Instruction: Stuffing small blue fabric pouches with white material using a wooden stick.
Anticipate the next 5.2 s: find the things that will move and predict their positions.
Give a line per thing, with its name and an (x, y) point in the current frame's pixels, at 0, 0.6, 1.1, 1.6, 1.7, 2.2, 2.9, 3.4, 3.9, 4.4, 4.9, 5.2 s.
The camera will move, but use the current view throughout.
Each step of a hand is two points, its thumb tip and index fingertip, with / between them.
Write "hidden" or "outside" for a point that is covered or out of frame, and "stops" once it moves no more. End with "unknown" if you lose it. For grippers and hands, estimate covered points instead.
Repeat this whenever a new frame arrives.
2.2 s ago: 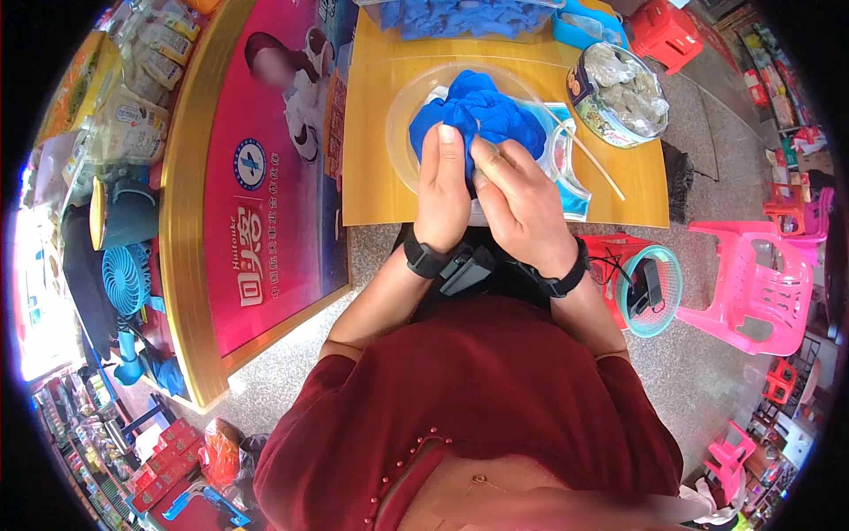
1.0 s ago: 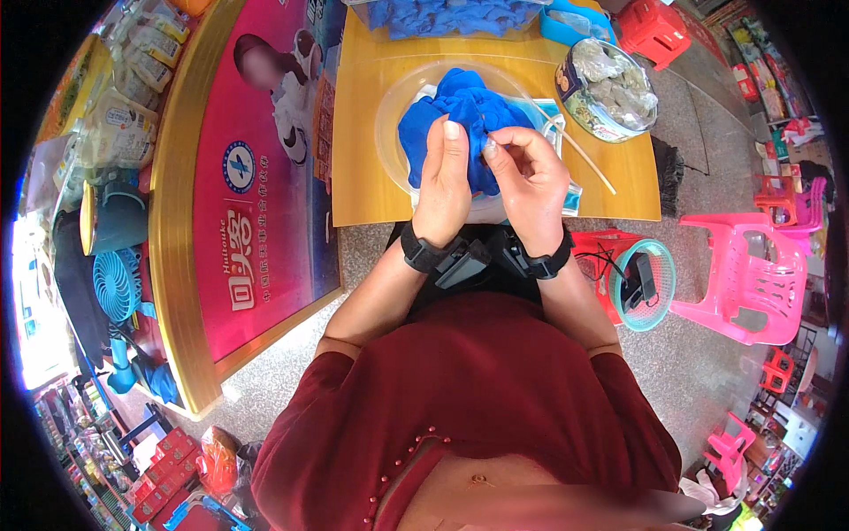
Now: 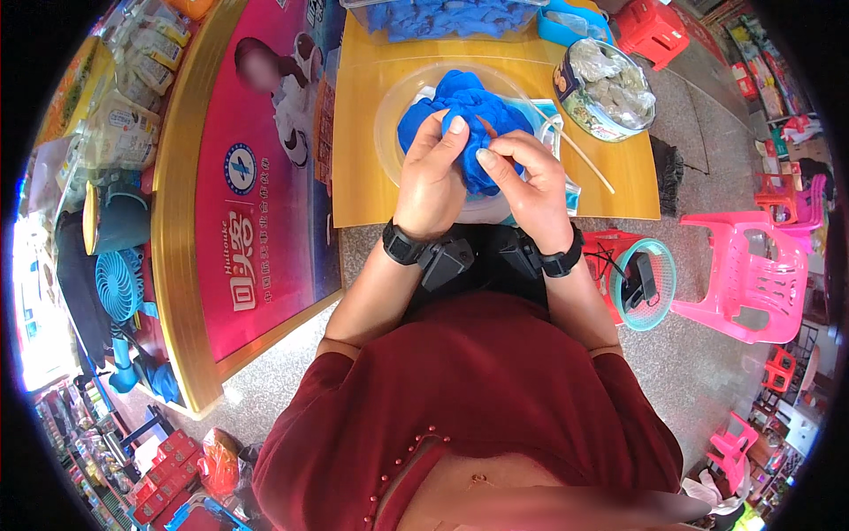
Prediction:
small blue fabric pouch: (475, 151) (484, 161) (491, 153) (507, 157) (507, 157) (510, 155) (510, 156) (500, 154) (503, 146) (491, 138) (469, 152) (477, 152)
left hand: (450, 117)/(475, 116) (470, 132)/(473, 129) (487, 151)/(490, 137) (494, 157)/(493, 144) (487, 153)/(486, 146) (497, 155)/(504, 143) (507, 162)/(501, 140) (490, 156)/(493, 142) (488, 143)/(481, 119) (485, 145)/(484, 115) (457, 129)/(469, 129) (463, 129)/(475, 127)
right hand: (483, 158)/(486, 152) (491, 172)/(510, 168) (495, 166)/(510, 143) (517, 164)/(527, 141) (511, 162)/(518, 143) (526, 156)/(532, 129) (525, 160)/(524, 136) (499, 168)/(505, 146) (522, 149)/(522, 140) (497, 164)/(507, 147) (474, 183)/(493, 174) (481, 172)/(496, 166)

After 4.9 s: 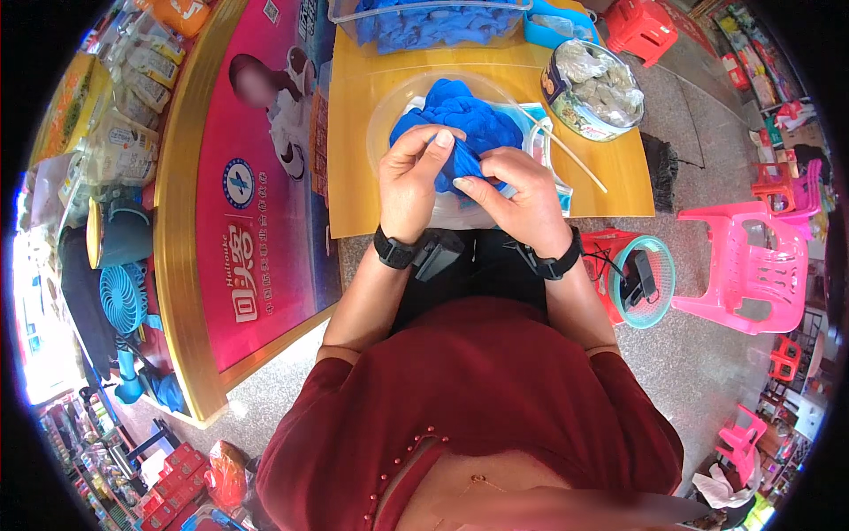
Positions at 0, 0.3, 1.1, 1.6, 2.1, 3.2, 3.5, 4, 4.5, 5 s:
small blue fabric pouch: (459, 159) (467, 159) (456, 171) (477, 146) (484, 139) (481, 143) (492, 136) (482, 142) (452, 122) (452, 125)
left hand: (446, 137)/(458, 137) (452, 137)/(463, 135) (441, 128)/(458, 135) (475, 148)/(477, 141) (479, 153)/(477, 148) (460, 136)/(462, 145) (468, 138)/(467, 159) (464, 142)/(470, 153) (436, 123)/(464, 143) (451, 134)/(471, 141)
right hand: (466, 189)/(484, 180) (471, 178)/(486, 172) (461, 182)/(467, 175) (493, 143)/(491, 134) (496, 118)/(489, 120) (498, 123)/(489, 120) (508, 119)/(502, 117) (507, 120)/(498, 120) (511, 128)/(492, 126) (466, 155)/(468, 124)

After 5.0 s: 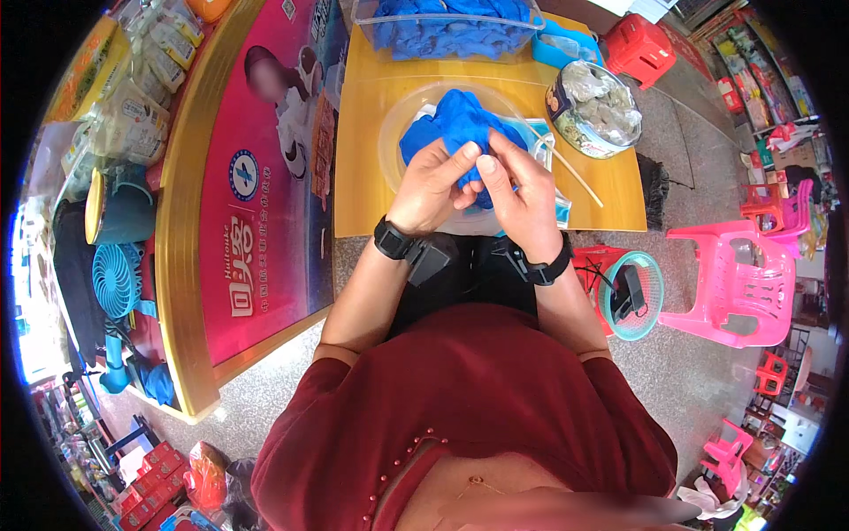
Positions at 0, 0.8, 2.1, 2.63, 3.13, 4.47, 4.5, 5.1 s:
small blue fabric pouch: (467, 133) (463, 113) hidden hidden hidden hidden hidden hidden
small blue fabric pouch: hidden hidden (457, 129) (424, 132) (433, 130) (452, 132) (453, 134) (462, 129)
left hand: (466, 140)/(483, 149) (477, 157)/(477, 148) (401, 118)/(414, 116) (423, 134)/(414, 122) (415, 130)/(414, 115) (431, 128)/(423, 108) (431, 128)/(423, 109) (453, 138)/(445, 119)
right hand: (480, 161)/(483, 133) (467, 110)/(476, 104) (467, 143)/(487, 137) (441, 150)/(450, 145) (445, 140)/(444, 111) (479, 122)/(471, 126) (478, 123)/(470, 127) (459, 148)/(470, 149)

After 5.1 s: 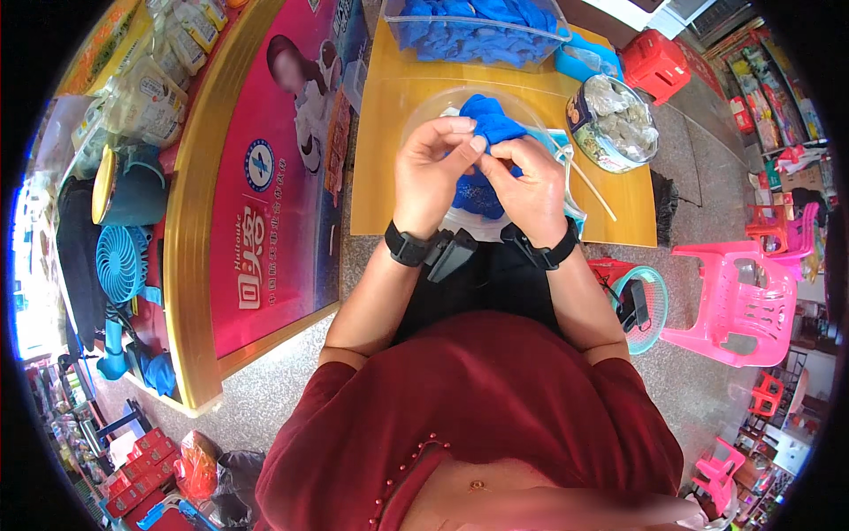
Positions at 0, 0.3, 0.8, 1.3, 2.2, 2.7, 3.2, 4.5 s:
small blue fabric pouch: (488, 135) (485, 139) (488, 140) (478, 150) (483, 152) (478, 158) (483, 157) (500, 168)
left hand: (479, 144)/(472, 123) (476, 138)/(472, 123) (485, 146)/(478, 125) (473, 147)/(466, 118) (480, 144)/(484, 120) (469, 160)/(478, 131) (490, 163)/(487, 144) (499, 161)/(499, 146)
right hand: (484, 154)/(495, 156) (488, 151)/(487, 152) (499, 147)/(498, 145) (489, 155)/(485, 157) (490, 157)/(492, 140) (504, 157)/(492, 156) (502, 156)/(501, 157) (522, 149)/(518, 160)

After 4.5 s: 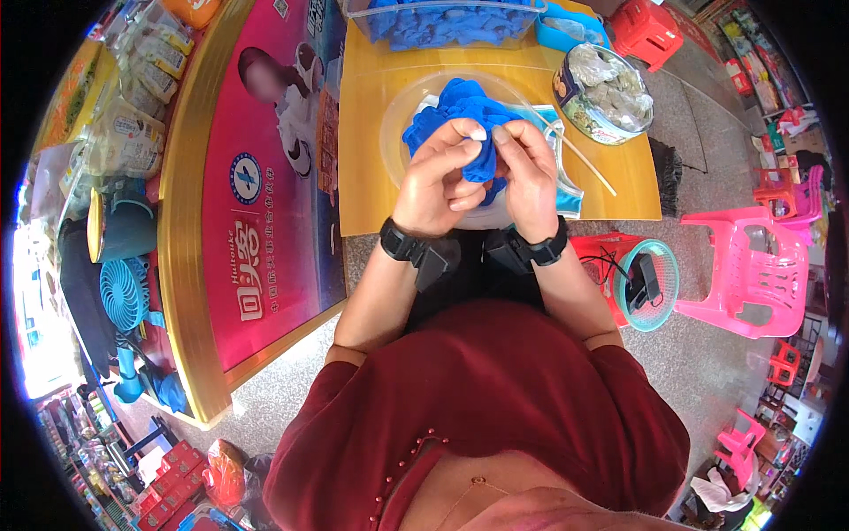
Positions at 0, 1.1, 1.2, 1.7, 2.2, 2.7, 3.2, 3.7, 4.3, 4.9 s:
small blue fabric pouch: (480, 154) (473, 179) (483, 147) (465, 131) (479, 156) (437, 128) (441, 128) (439, 127) (448, 126) (438, 130)
thin wooden stick: (577, 150) (577, 150) (577, 150) (577, 150) (577, 150) (577, 124) (500, 156) (495, 153) (490, 163) (485, 162)
left hand: (476, 147)/(475, 131) (476, 155)/(503, 136) (459, 132)/(491, 121) (465, 130)/(471, 136) (476, 134)/(480, 143) (417, 108)/(440, 126) (427, 112)/(444, 123) (438, 119)/(453, 128) (449, 122)/(469, 126) (431, 114)/(446, 123)
right hand: (502, 130)/(500, 143) (496, 139)/(489, 148) (524, 122)/(511, 131) (500, 136)/(493, 131) (495, 148)/(498, 158) (591, 152)/(596, 149) (531, 178)/(529, 169) (507, 171)/(499, 162) (498, 175)/(485, 171) (496, 176)/(483, 173)

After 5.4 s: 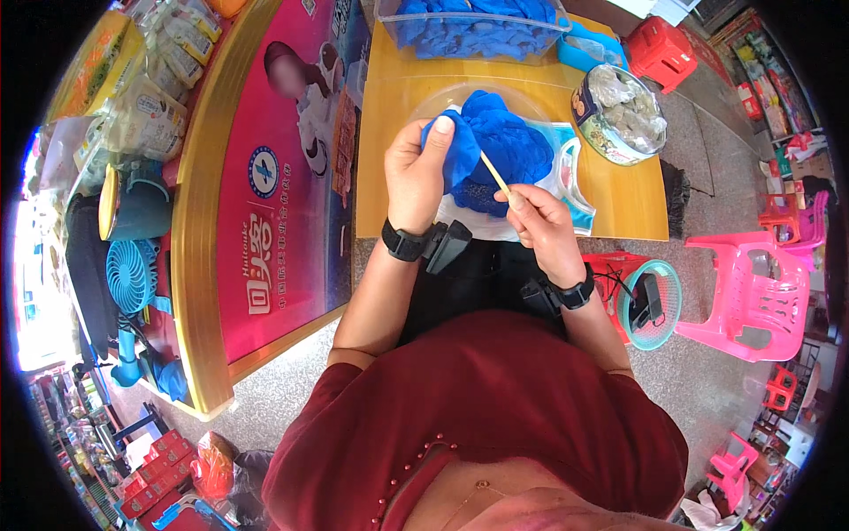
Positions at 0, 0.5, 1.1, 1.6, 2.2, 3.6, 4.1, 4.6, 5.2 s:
small blue fabric pouch: (455, 147) (465, 153) (457, 147) (462, 150) (452, 147) (450, 161) (454, 161) (469, 168) (454, 168)
thin wooden stick: (500, 181) (502, 185) (499, 183) (490, 188) (486, 188) (482, 191) (485, 197) (493, 202) (486, 199)
left hand: (443, 120)/(455, 125) (462, 136)/(481, 139) (456, 122)/(446, 102) (459, 127)/(473, 133) (431, 121)/(454, 126) (438, 120)/(437, 118) (449, 132)/(448, 124) (466, 139)/(463, 126) (446, 131)/(443, 116)
right hand: (513, 197)/(496, 198) (512, 198)/(496, 198) (511, 199)/(498, 196) (494, 194)/(481, 190) (501, 204)/(481, 205) (492, 208)/(480, 200) (495, 211)/(482, 204) (507, 208)/(487, 211) (494, 215)/(491, 202)

